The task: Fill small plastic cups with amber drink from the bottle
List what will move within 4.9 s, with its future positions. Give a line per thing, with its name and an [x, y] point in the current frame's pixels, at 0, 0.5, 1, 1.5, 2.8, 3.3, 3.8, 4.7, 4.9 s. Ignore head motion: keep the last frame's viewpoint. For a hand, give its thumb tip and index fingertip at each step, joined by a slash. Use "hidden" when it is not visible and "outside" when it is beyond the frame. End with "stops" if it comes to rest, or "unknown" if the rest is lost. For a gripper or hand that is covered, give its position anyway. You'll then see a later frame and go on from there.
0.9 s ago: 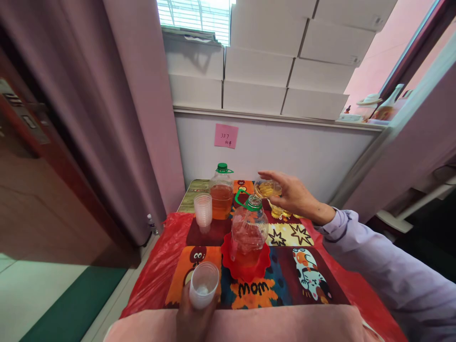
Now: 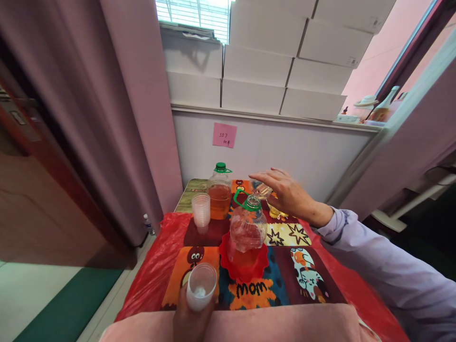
stack of translucent plastic cups: [202, 286] [203, 286] [227, 286] [193, 258] hidden [192, 256] [191, 257] [195, 254] [195, 254]
small clear plastic cup: [263, 189] [263, 182] [253, 272] hidden hidden hidden hidden hidden hidden
small cup of amber drink: hidden hidden [280, 210] [280, 210] [276, 205] [272, 220] stops
left hand: [210, 292]/[194, 282] [211, 291]/[196, 283] [240, 293]/[222, 274] [212, 264]/[191, 260] unknown
right hand: [269, 193]/[249, 178] [262, 195]/[243, 187] [260, 276]/[268, 236] [269, 310]/[259, 275] [276, 213]/[275, 199] [270, 227]/[271, 214] [281, 210]/[287, 199] [285, 218]/[279, 204] [286, 218]/[277, 205]

